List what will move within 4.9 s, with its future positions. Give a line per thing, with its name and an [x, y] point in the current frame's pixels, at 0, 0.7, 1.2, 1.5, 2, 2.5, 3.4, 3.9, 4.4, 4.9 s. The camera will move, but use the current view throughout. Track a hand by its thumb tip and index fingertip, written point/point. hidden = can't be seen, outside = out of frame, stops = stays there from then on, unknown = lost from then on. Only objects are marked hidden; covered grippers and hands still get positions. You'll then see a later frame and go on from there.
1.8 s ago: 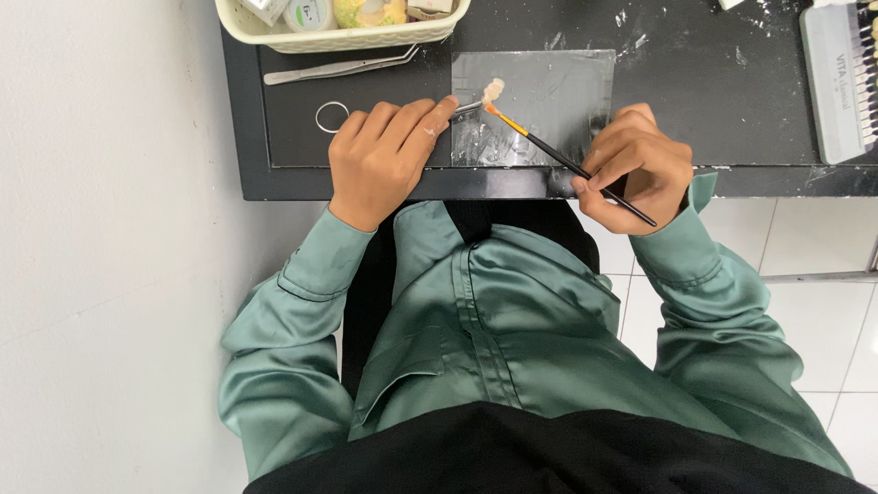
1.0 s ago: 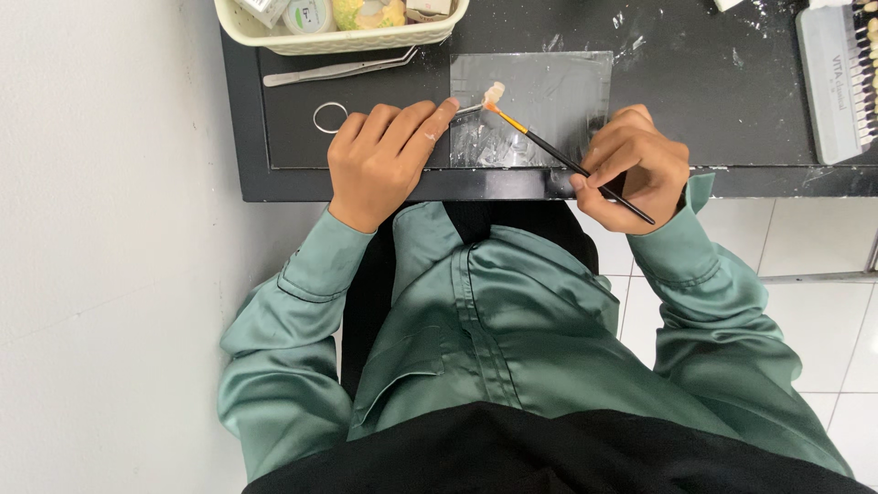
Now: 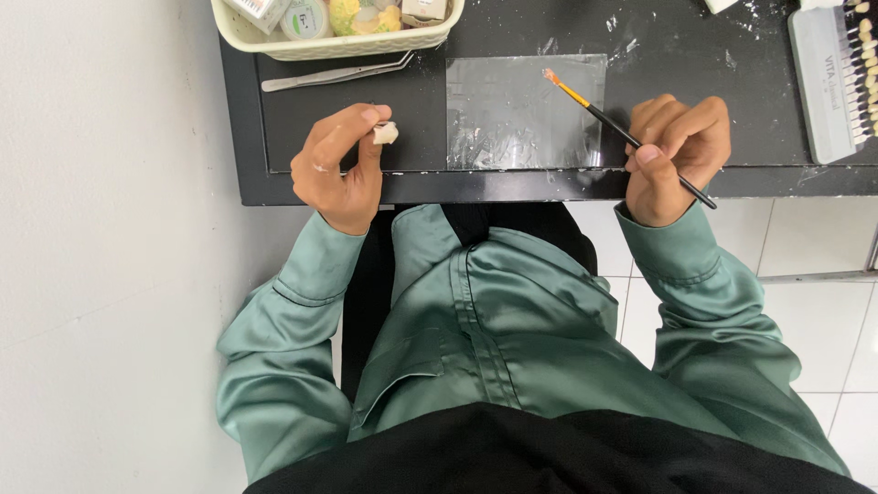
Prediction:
black and yellow paintbrush: [628, 139] [626, 138] [627, 132] [628, 130] [628, 125] [626, 125] [612, 132] [623, 125] [618, 128] [607, 138]
metal forceps clamping a dental bridge: [376, 132] [376, 136] [399, 140] [401, 140] [408, 129] [406, 115] [378, 104] [382, 101] [391, 113] [393, 122]
left hand: [380, 120]/[363, 113] [386, 123]/[384, 122] [409, 140]/[404, 127] [423, 139]/[419, 121] [406, 118]/[433, 90] [393, 120]/[419, 83] [373, 111]/[375, 90] [381, 110]/[377, 90] [383, 117]/[379, 98] [384, 119]/[377, 104]
right hand: [642, 144]/[670, 148] [641, 139]/[667, 148] [646, 128]/[669, 140] [646, 128]/[668, 140] [647, 124]/[668, 138] [645, 124]/[665, 137] [616, 131]/[647, 139] [626, 125]/[653, 136] [618, 128]/[644, 138] [608, 135]/[636, 144]

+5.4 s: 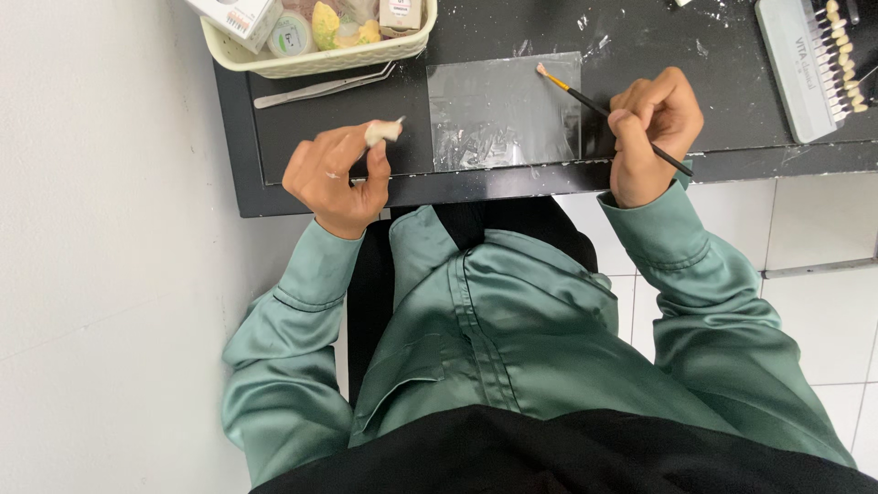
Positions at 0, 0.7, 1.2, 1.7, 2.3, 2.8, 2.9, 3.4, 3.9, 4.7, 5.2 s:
black and yellow paintbrush: [612, 118] [602, 81] [658, 93] [644, 85] [659, 85] [660, 93] [660, 86] [593, 91] [582, 89] stops
metal forceps clamping a dental bridge: [380, 134] [413, 124] [414, 118] [416, 123] [415, 127] [416, 128] [415, 128] [411, 113] [410, 115] stops
left hand: [374, 136]/[368, 125] [415, 129]/[415, 97] [416, 124]/[418, 98] [420, 127]/[421, 102] [426, 131]/[421, 103] [427, 131]/[421, 103] [424, 132]/[420, 104] [410, 122]/[408, 106] [406, 126]/[410, 109] [412, 132]/[414, 98] [426, 129]/[422, 76]
right hand: [620, 113]/[641, 127] [603, 88]/[618, 80] [649, 72]/[645, 80] [639, 71]/[636, 79] [663, 67]/[648, 83] [658, 70]/[645, 87] [659, 66]/[648, 76] [610, 101]/[621, 97] [610, 98]/[613, 86] [633, 83]/[651, 69] [567, 144]/[612, 23]

